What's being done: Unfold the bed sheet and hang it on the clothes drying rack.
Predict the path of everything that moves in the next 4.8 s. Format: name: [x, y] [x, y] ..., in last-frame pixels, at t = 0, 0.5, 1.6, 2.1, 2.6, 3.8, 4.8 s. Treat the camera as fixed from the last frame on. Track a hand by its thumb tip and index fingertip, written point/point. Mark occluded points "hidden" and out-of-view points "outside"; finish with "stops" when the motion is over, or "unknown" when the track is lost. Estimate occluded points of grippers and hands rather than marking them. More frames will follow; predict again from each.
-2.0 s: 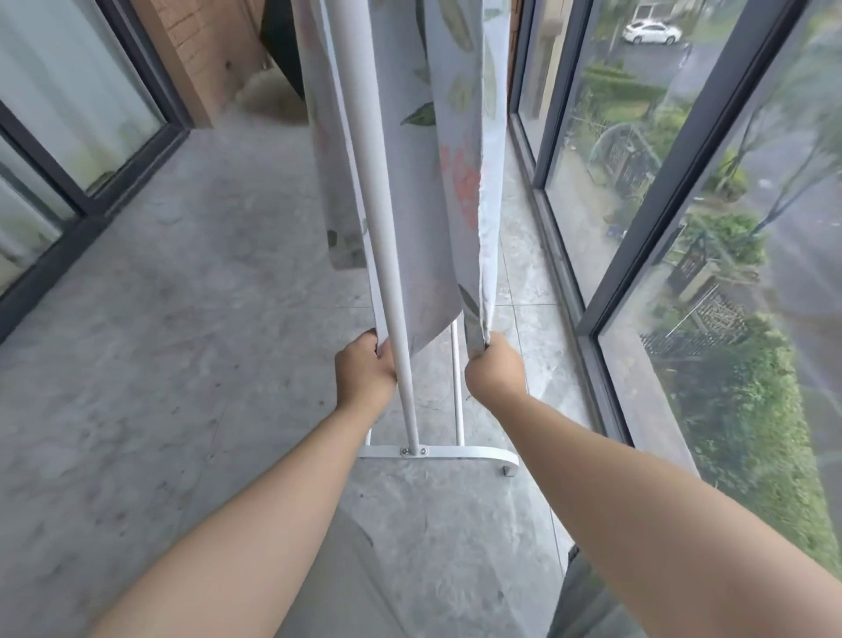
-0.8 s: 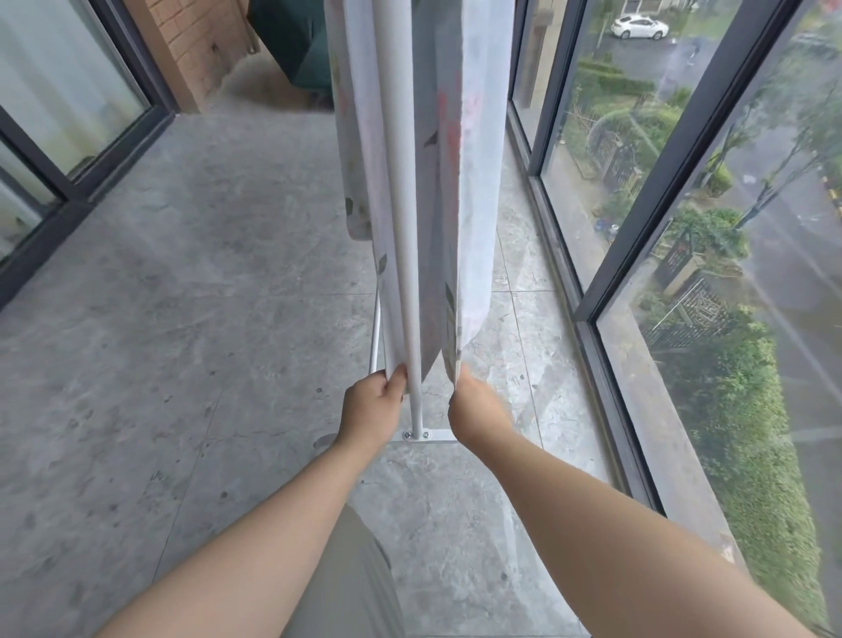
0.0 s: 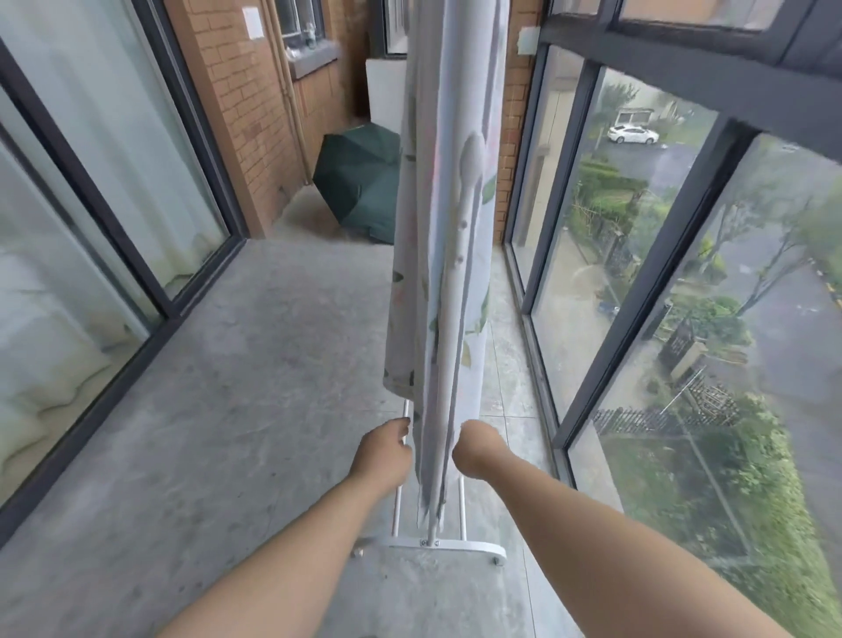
floral bed sheet: [434, 243] [434, 243] [434, 243] [434, 243] [455, 39] [458, 68] [449, 55]
left hand: [395, 448]/[409, 433] [266, 322]/[287, 312] [303, 89]/[326, 81] outside outside outside outside
right hand: [471, 447]/[466, 457] [336, 415]/[342, 416] [371, 162]/[391, 165] outside outside outside outside

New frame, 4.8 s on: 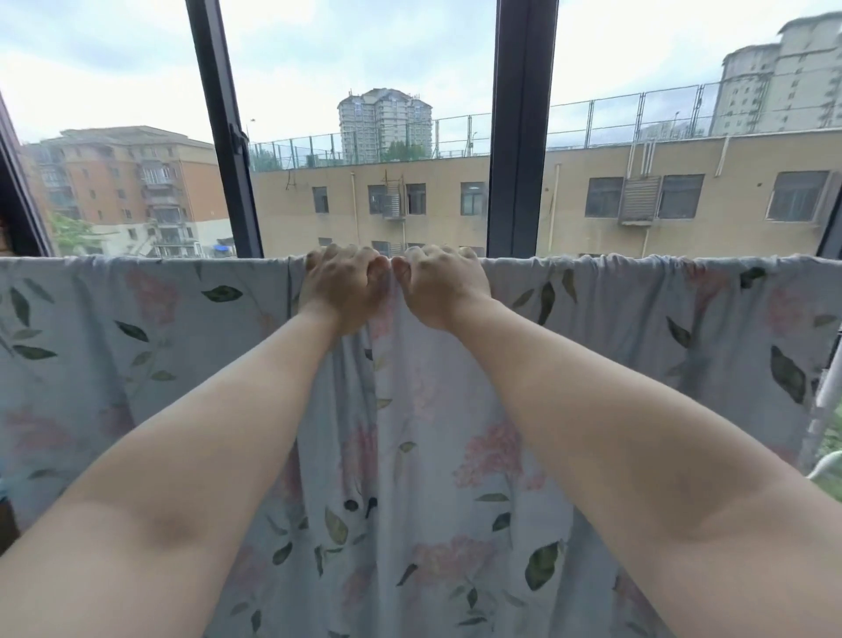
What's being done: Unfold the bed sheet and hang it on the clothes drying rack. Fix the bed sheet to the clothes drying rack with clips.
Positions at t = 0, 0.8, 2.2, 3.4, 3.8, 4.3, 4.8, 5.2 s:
floral bed sheet: [421, 441] [398, 428] [228, 428] [126, 423] outside stops
left hand: [377, 259]/[373, 273] [292, 244]/[290, 269] [70, 247]/[79, 268] outside outside outside outside outside
right hand: [406, 259]/[418, 265] [352, 253]/[369, 264] [208, 248]/[253, 268] [92, 272]/[118, 256] outside outside outside outside

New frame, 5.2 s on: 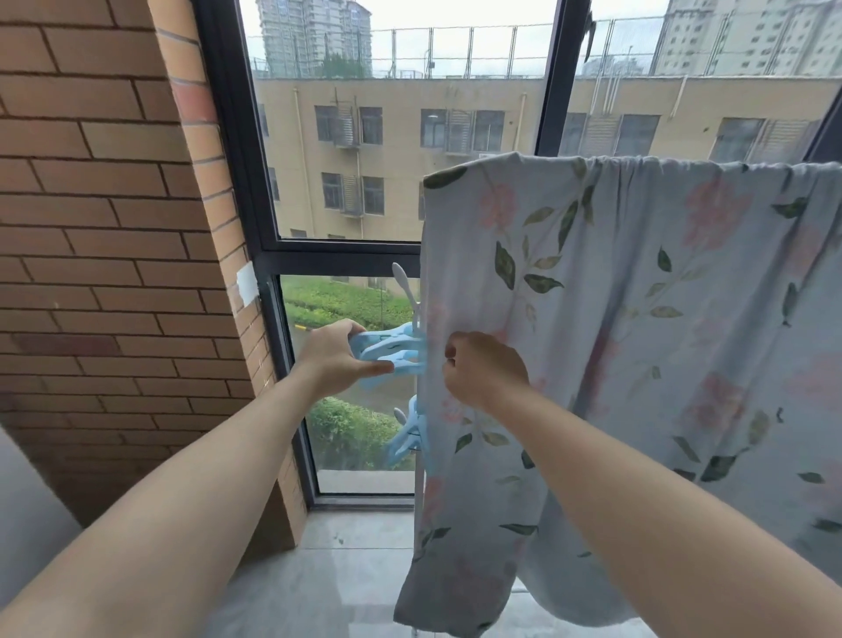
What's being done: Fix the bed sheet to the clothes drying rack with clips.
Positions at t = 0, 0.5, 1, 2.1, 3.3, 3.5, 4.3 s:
floral bed sheet: [631, 381] [631, 381] [631, 381] [631, 381] [696, 359] [692, 357] [681, 351]
large light blue clip: [389, 350] [371, 352] [365, 356] [325, 267] [567, 133] [572, 134] [565, 126]
left hand: [394, 366]/[368, 342] [364, 354]/[339, 345] [359, 360]/[332, 350] [327, 255]/[301, 250] [598, 129]/[589, 100] [603, 129]/[590, 106] [513, 124]/[498, 174]
right hand: [454, 359]/[451, 358] [437, 359]/[432, 359] [433, 358]/[429, 362] [470, 266]/[463, 258] [614, 176]/[644, 113] [619, 177]/[644, 122] [604, 125]/[596, 109]

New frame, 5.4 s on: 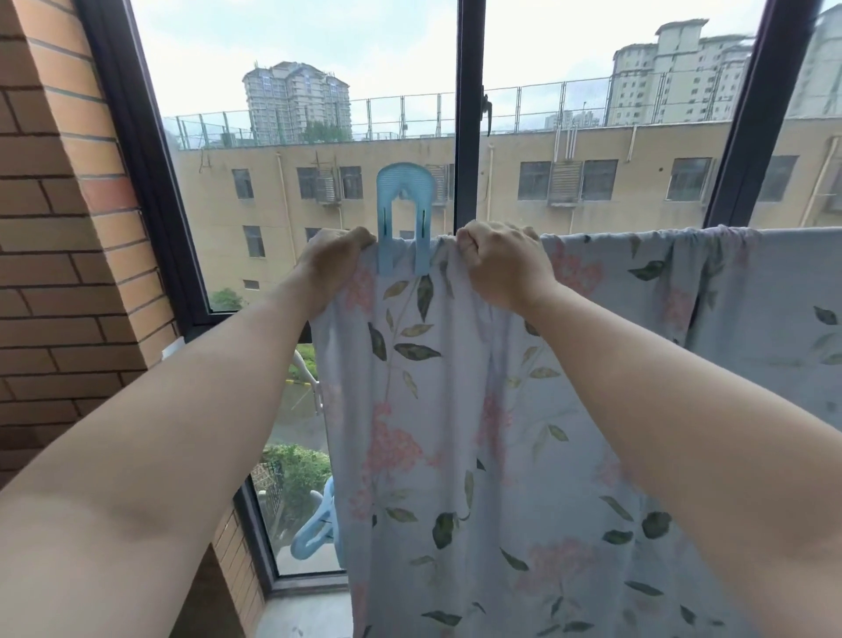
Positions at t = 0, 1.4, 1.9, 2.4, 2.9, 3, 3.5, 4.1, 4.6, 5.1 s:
floral bed sheet: [559, 434] [521, 407] [546, 404] [555, 408] [544, 406] [543, 406] [546, 405] [579, 441] [579, 456] [558, 492]
large light blue clip: [405, 214] [398, 217] [465, 190] [483, 206] [451, 219] [450, 220] [450, 222] [443, 214] stops
left hand: [370, 237]/[377, 260] [354, 238]/[363, 267] [403, 214]/[395, 248] [436, 234]/[441, 249] [410, 239]/[416, 254] [406, 239]/[412, 254] [418, 241]/[420, 251] [384, 219]/[363, 262] [371, 235]/[354, 256] [323, 281]/[318, 321]
right hand: [467, 231]/[465, 251] [379, 171]/[390, 190] [465, 134]/[466, 142] [481, 147]/[477, 168] [444, 162]/[441, 174] [444, 165]/[443, 177] [439, 174]/[467, 216] [504, 216]/[517, 253] [511, 228]/[521, 240] [405, 325]/[434, 326]

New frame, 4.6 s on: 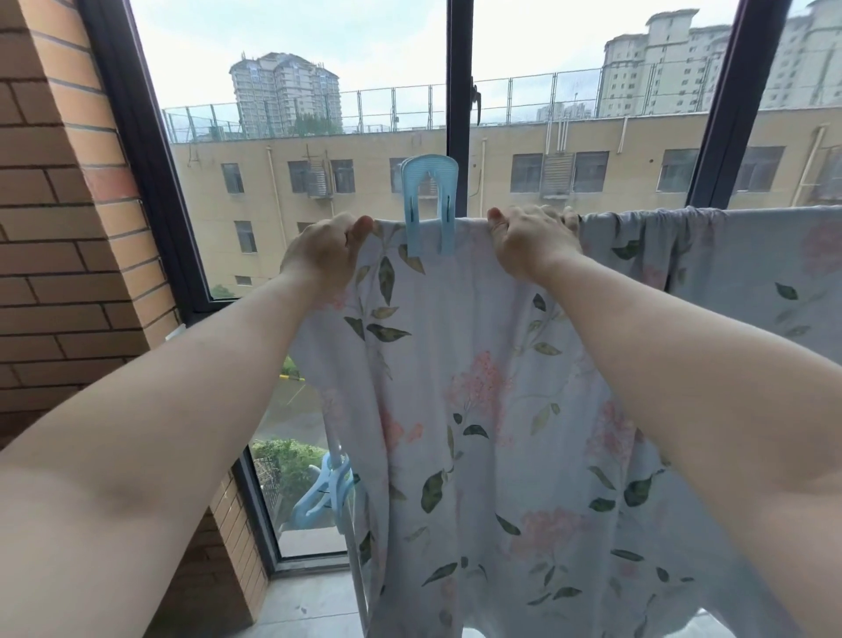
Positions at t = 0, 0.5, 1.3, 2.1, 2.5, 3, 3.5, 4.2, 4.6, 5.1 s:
floral bed sheet: [559, 414] [544, 440] [518, 417] [466, 414] [436, 411] [412, 413] [398, 413] [369, 415] [375, 409] [384, 409]
left hand: [368, 216]/[352, 238] [324, 259]/[319, 299] [273, 345]/[289, 307] [290, 330]/[299, 325] [297, 298]/[303, 301] [267, 292]/[284, 305] [277, 346]/[268, 347] [269, 292]/[249, 312] [266, 298]/[272, 312] [270, 307]/[274, 320]
right hand: [497, 209]/[506, 222] [400, 298]/[427, 299] [368, 423]/[375, 416] [355, 422]/[398, 410] [349, 436]/[374, 415] [349, 378]/[374, 391] [282, 381]/[312, 402] [301, 335]/[309, 357] [304, 310]/[327, 284] [307, 318]/[331, 290]

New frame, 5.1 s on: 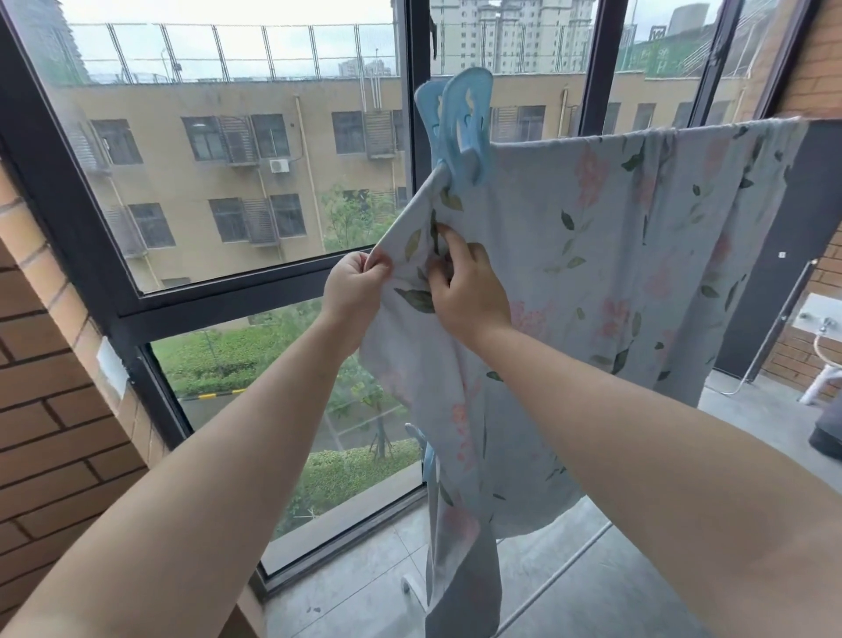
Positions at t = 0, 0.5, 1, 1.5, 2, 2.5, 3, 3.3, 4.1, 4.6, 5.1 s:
floral bed sheet: [572, 316] [580, 311] [534, 278] [534, 278] [534, 278] [534, 278] [534, 278] [763, 194] [798, 205] stops
left hand: [392, 253]/[387, 270] [466, 162]/[442, 160] [550, 232]/[562, 194] [735, 245]/[747, 233] [829, 203]/[834, 199] [840, 161]/outside [813, 144]/[808, 140] [807, 121]/[803, 113] [808, 111]/[786, 131] [803, 111]/[779, 128] [802, 108]/[778, 125]
right hand: [437, 258]/[444, 226] [477, 237]/[486, 212] [548, 231]/[551, 222] [805, 248]/[788, 244] outside outside [832, 156]/[824, 159] [813, 124]/[797, 125] [803, 119]/[792, 128] [810, 123]/[792, 125] [798, 133]/[789, 134]

